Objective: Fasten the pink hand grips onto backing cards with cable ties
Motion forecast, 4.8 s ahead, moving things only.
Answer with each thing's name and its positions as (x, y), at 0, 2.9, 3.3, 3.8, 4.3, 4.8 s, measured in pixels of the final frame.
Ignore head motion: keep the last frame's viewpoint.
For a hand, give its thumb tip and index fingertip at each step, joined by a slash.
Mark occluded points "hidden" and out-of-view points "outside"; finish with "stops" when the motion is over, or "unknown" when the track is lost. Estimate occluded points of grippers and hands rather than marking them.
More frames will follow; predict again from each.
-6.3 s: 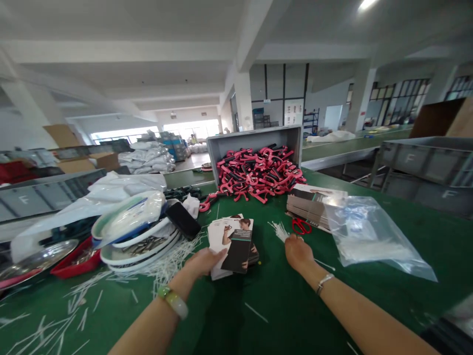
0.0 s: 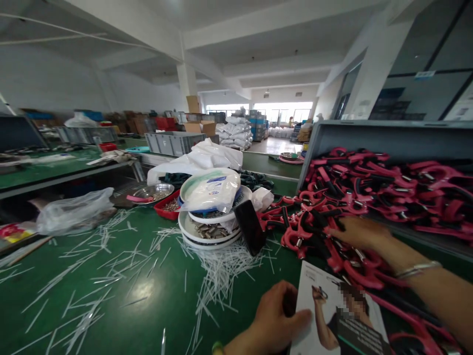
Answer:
stack of printed backing cards: (341, 320) hidden outside outside outside outside
printed backing card: (341, 316) hidden outside outside outside outside
right hand: (317, 227)/(327, 219) outside outside outside outside outside

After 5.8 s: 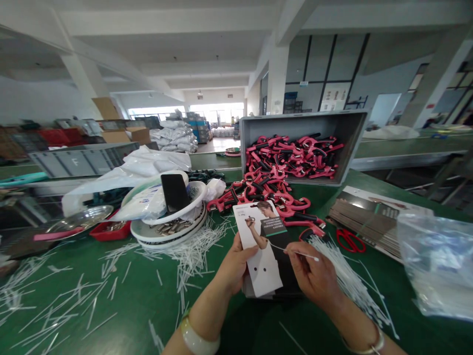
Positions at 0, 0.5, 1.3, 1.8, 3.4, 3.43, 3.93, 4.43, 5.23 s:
printed backing card: (267, 246) (270, 245) (284, 258) (258, 249) (260, 241) (259, 241) (263, 246) (264, 251) (267, 248)
white cable tie: (296, 252) (295, 256) hidden hidden hidden hidden (257, 247) (256, 248) (262, 245)
left hand: (261, 248)/(251, 227) (263, 246)/(252, 225) (269, 256)/(268, 258) (247, 246)/(256, 245) (244, 240)/(247, 236) (244, 240)/(247, 236) (252, 244)/(252, 242) (249, 250)/(243, 232) (252, 253)/(245, 235)

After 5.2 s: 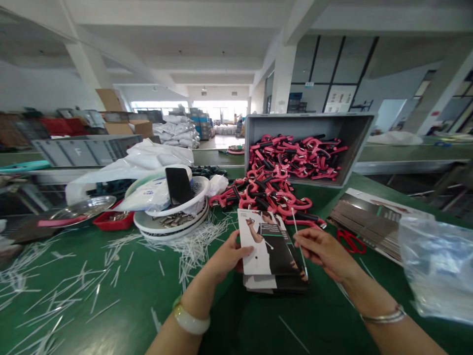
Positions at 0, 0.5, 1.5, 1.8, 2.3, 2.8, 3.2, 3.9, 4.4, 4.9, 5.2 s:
printed backing card: (270, 245) (266, 245) (273, 246) (273, 247) (272, 235) (285, 230) (284, 230) (267, 243) (265, 243) (267, 240) (268, 241)
white cable tie: (299, 240) (279, 244) (285, 249) (262, 255) (268, 222) (269, 226) (266, 230) (251, 248) (245, 245) (263, 253) (263, 253)
left hand: (255, 248)/(248, 231) (252, 248)/(248, 227) (262, 265)/(265, 263) (255, 256)/(254, 260) (251, 230)/(241, 236) (270, 224)/(266, 228) (278, 224)/(277, 232) (257, 253)/(257, 249) (243, 241)/(245, 242) (247, 241)/(244, 242) (255, 255)/(244, 233)
right hand: (296, 237)/(296, 242) (274, 250)/(272, 255) (280, 253)/(276, 254) (285, 266)/(283, 245) (279, 258)/(275, 242) (294, 248)/(290, 235) (295, 251)/(291, 237) (277, 266)/(271, 252) (275, 269)/(263, 254) (298, 220)/(294, 216) (300, 211)/(293, 205)

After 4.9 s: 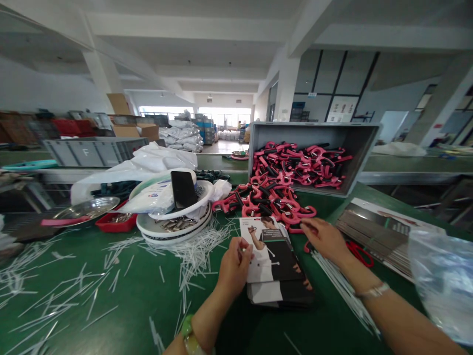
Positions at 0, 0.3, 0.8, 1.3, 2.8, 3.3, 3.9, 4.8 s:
printed backing card: (271, 249) (272, 250) (275, 257) stops
pink and black hand grip: (296, 221) (298, 220) (273, 227) (274, 254) stops
white cable tie: (268, 249) (268, 249) (268, 249) hidden (275, 239) (277, 239) (277, 240) (271, 239)
left hand: (250, 249)/(247, 250) (258, 265)/(247, 241) (266, 271)/(260, 243) (251, 250)/(250, 231) (272, 237)/(277, 239) (271, 238)/(279, 240) (276, 242)/(279, 243) (268, 252)/(268, 245)
right hand: (303, 229)/(298, 225) (304, 220)/(297, 213) (285, 222)/(283, 223) (284, 248)/(281, 249) (275, 243)/(276, 246) (275, 242)/(277, 251) (273, 245)/(278, 251) (274, 243)/(271, 246)

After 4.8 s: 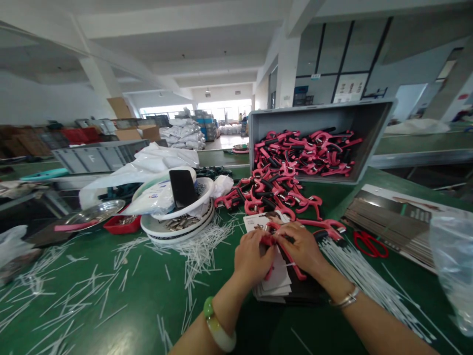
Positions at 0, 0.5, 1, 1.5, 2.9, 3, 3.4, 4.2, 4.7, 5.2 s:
pink and black hand grip: (279, 247) (277, 243) (281, 247) (274, 246) stops
white cable tie: hidden hidden (288, 265) (269, 267) (269, 257) (269, 256) (270, 255) (271, 256) (266, 252) (272, 255)
left hand: (272, 246)/(272, 239) (279, 237)/(271, 236) (272, 229)/(265, 225) (259, 256)/(255, 254) (260, 258)/(267, 254) (260, 257)/(266, 254) (263, 259)/(270, 257) (269, 256)/(271, 260) (262, 258)/(261, 252) (270, 257)/(273, 254)
right hand: (278, 237)/(275, 239) (283, 247)/(280, 252) (294, 260)/(288, 258) (291, 276)/(286, 278) (271, 257)/(267, 240) (271, 256)/(267, 240) (271, 258)/(266, 242) (280, 256)/(275, 260) (279, 252)/(275, 256) (284, 255)/(280, 259)

